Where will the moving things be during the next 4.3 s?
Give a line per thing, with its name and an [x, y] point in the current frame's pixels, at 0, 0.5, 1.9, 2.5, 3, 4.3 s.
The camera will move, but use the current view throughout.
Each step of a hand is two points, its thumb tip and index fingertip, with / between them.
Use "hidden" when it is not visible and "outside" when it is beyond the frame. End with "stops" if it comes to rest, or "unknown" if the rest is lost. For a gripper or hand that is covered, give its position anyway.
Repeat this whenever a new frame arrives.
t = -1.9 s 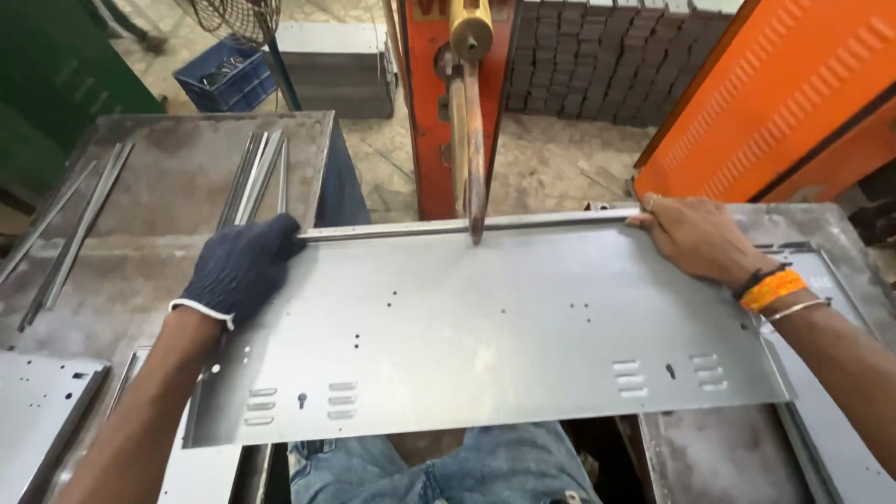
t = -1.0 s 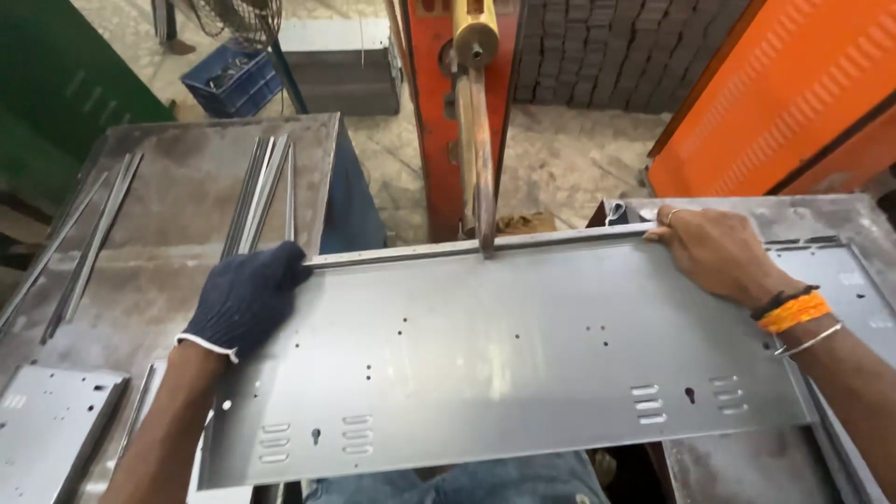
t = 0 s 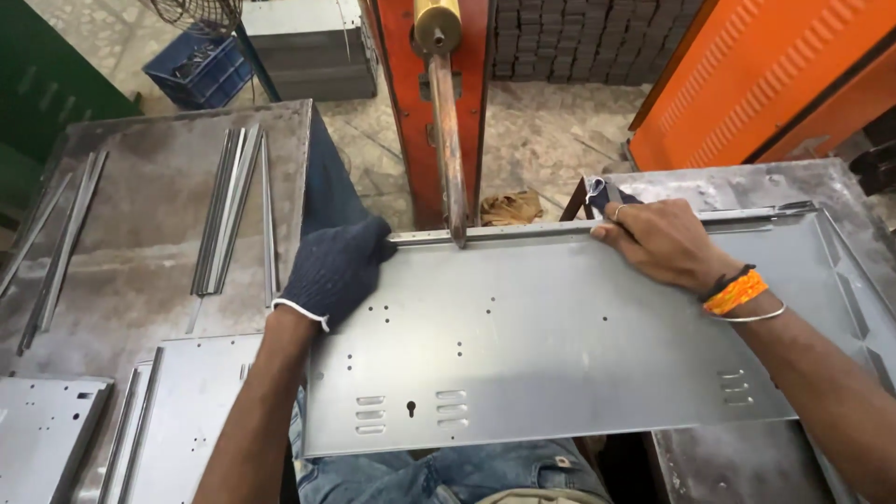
louvered sheet metal panel: [581, 336] [621, 327] [374, 368] [312, 384] [254, 412] outside
long thin metal bar: [581, 230] [621, 229] [376, 251] [321, 263] [266, 285] [521, 336]
left hand: [388, 252]/[380, 248] [430, 215]/[430, 226] [424, 251]/[415, 246] [385, 255]/[378, 249] [322, 282]/[311, 279] [383, 399]/[380, 385]
right hand: [599, 234]/[619, 230] [659, 217]/[682, 224] [490, 238]/[514, 241] [491, 237]/[500, 232] [493, 242]/[501, 241] [559, 330]/[543, 320]

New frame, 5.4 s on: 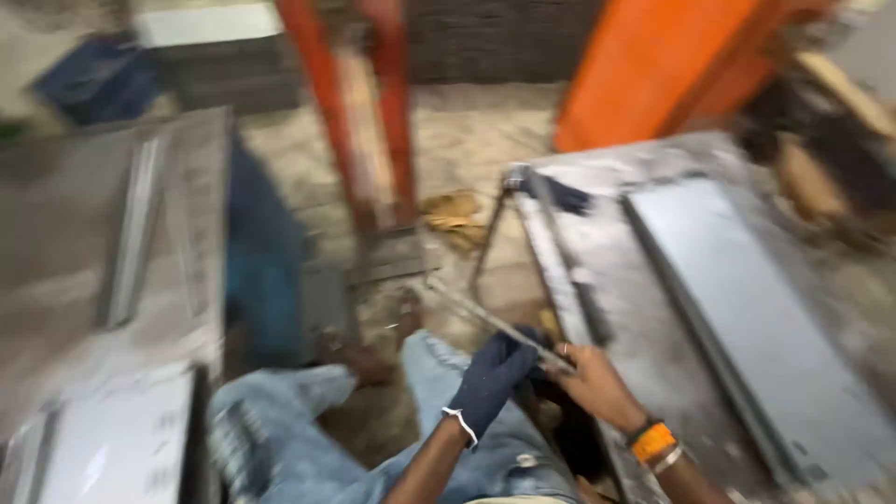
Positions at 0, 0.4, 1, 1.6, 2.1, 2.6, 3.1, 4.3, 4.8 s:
louvered sheet metal panel: [756, 322] [780, 338] [751, 282] [557, 290] [351, 224] [341, 217] [385, 205] [366, 205] [387, 212]
long thin metal bar: [539, 353] hidden hidden [856, 187] [618, 204] [388, 154] [425, 129] [418, 134] [399, 137]
narrow metal channel strip: hidden hidden hidden hidden hidden hidden hidden [181, 226] [62, 218]
left hand: [517, 345]/[524, 339] [559, 345]/[563, 340] [609, 308]/[609, 298] [449, 348]/[465, 329] [392, 289]/[399, 261] [391, 295]/[390, 263] [202, 315]/[177, 307] [193, 295]/[191, 296] outside
right hand: [551, 369]/[557, 365] [705, 347]/[717, 337] [806, 282]/[831, 292] [829, 230]/[824, 230] [595, 216]/[585, 191] [371, 164]/[373, 149] [438, 133]/[436, 122] [423, 140]/[419, 125] [408, 139]/[405, 134]

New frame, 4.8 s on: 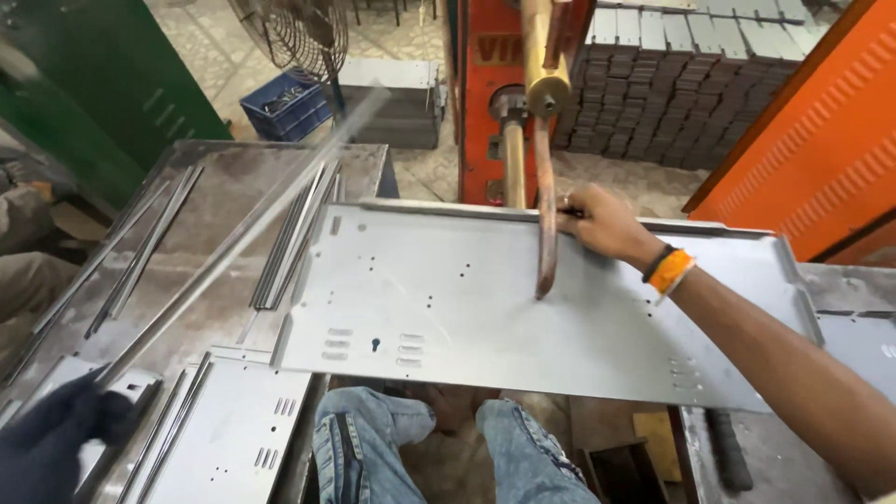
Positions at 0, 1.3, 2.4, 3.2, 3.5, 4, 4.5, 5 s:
louvered sheet metal panel: [539, 301] [538, 303] [540, 360] [557, 381] [617, 388] [646, 392] [669, 382] [710, 386]
long thin metal bar: [546, 217] [535, 220] [531, 257] [545, 275] [631, 286] [643, 289] [659, 283] [701, 281]
narrow metal channel strip: [238, 238] [549, 223] [531, 261] [544, 279] [630, 290] [643, 293] [659, 287] [701, 285]
left hand: [87, 398]/[103, 380] [337, 228]/[342, 208] [356, 266]/[352, 260] [382, 279]/[374, 272] [435, 282]/[440, 267] [445, 287]/[444, 278] [474, 287]/[463, 277] [494, 266]/[495, 264]
right hand: [556, 221]/[552, 214] [568, 223]/[574, 217] [689, 257]/[711, 265] [708, 282]/[737, 283] [696, 290]/[705, 285] [687, 288]/[707, 286] [694, 287]/[720, 281] [740, 286]/[782, 285]

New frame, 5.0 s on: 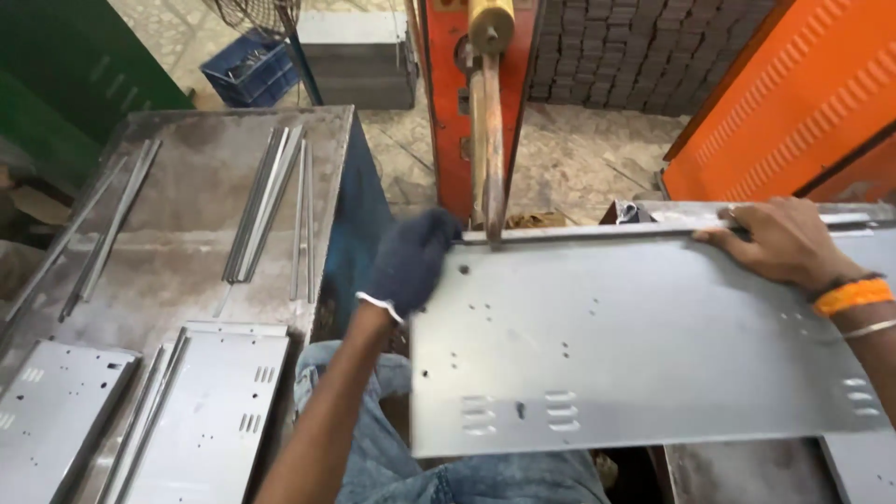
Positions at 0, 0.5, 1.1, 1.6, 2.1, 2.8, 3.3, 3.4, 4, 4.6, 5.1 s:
louvered sheet metal panel: [665, 336] [593, 337] [435, 360] [404, 364] [370, 357] [327, 377] [390, 441] [431, 470] [442, 492] outside [295, 485]
long thin metal bar: [658, 234] [597, 236] [423, 251] [399, 258] [374, 248] [322, 278] [379, 323] [433, 348] [492, 393] [528, 333] [459, 345]
narrow metal channel strip: [658, 238] [598, 242] [426, 260] [398, 262] [373, 256] [323, 281] [376, 346] [430, 374] [460, 446] outside [243, 490]
left hand: [448, 228]/[450, 227] [400, 213]/[397, 195] [423, 256]/[396, 255] [411, 262]/[370, 273] [382, 257]/[340, 268] [327, 285]/[280, 298] [386, 335]/[349, 336] [434, 361]/[391, 362] [463, 433]/[432, 403] [255, 454]/[266, 441] outside/[53, 498]
right hand: [701, 238]/[744, 235] [624, 243]/[648, 224] [566, 237]/[579, 231] [544, 240]/[558, 242] [552, 237]/[560, 229] [561, 257]/[553, 252] [588, 291]/[582, 280] [594, 334]/[586, 311] [529, 409]/[530, 371] [597, 369]/[603, 346] [522, 379]/[531, 365]

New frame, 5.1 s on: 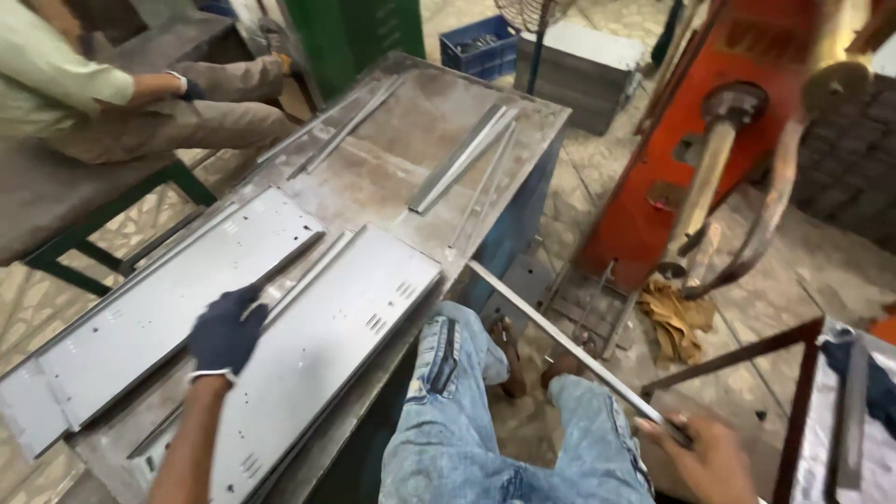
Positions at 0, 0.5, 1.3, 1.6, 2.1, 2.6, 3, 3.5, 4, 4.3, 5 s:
louvered sheet metal panel: outside outside outside outside outside [838, 382] [878, 292] [728, 277] [708, 268] [695, 259] [681, 269]
long thin metal bar: [595, 364] [700, 439] outside outside outside outside outside [758, 236] [784, 240] [761, 231] [745, 224]
narrow metal channel strip: hidden hidden hidden hidden hidden hidden hidden hidden [501, 166] [489, 182] [445, 148]
left hand: [269, 307]/[262, 292] [696, 433]/[704, 435] outside outside [800, 449]/[834, 436] [688, 397]/[724, 376] [667, 348]/[696, 328] [671, 353]/[694, 329] [491, 245]/[490, 240] [473, 240]/[465, 238] [391, 246]/[400, 236]
right hand: [648, 429]/[660, 424] [687, 481]/[715, 491] outside outside outside outside outside [756, 239]/[782, 233] [799, 248]/[814, 263] [805, 258]/[824, 269] [770, 233]/[770, 228]

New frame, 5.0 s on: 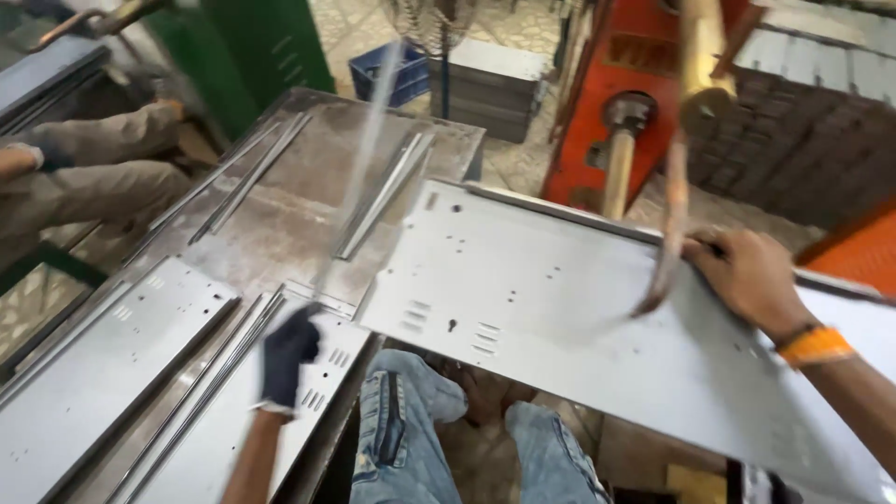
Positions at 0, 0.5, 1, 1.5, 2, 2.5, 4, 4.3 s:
louvered sheet metal panel: [616, 315] [619, 333] [632, 336] [636, 331] [629, 328] [640, 331] [625, 408] [647, 429]
long thin metal bar: [665, 241] [639, 241] [653, 242] [658, 243] [651, 242] [666, 247] [635, 302] [674, 323]
narrow metal channel strip: [350, 203] [443, 299] [648, 250] [663, 250] [656, 248] [670, 252] [631, 306] [670, 326]
left hand: [310, 325]/[320, 309] [265, 311]/[277, 289] [461, 232]/[448, 226] [439, 200]/[449, 185] [437, 194]/[453, 171] [471, 211]/[477, 189] [448, 273]/[437, 268] [478, 278]/[472, 267]
right hand: [689, 249]/[688, 241] [668, 237]/[673, 238] [679, 251]/[673, 241] [691, 254]/[687, 240] [693, 254]/[682, 237] [692, 256]/[682, 241] [870, 353]/[862, 347] [823, 356]/[834, 350]

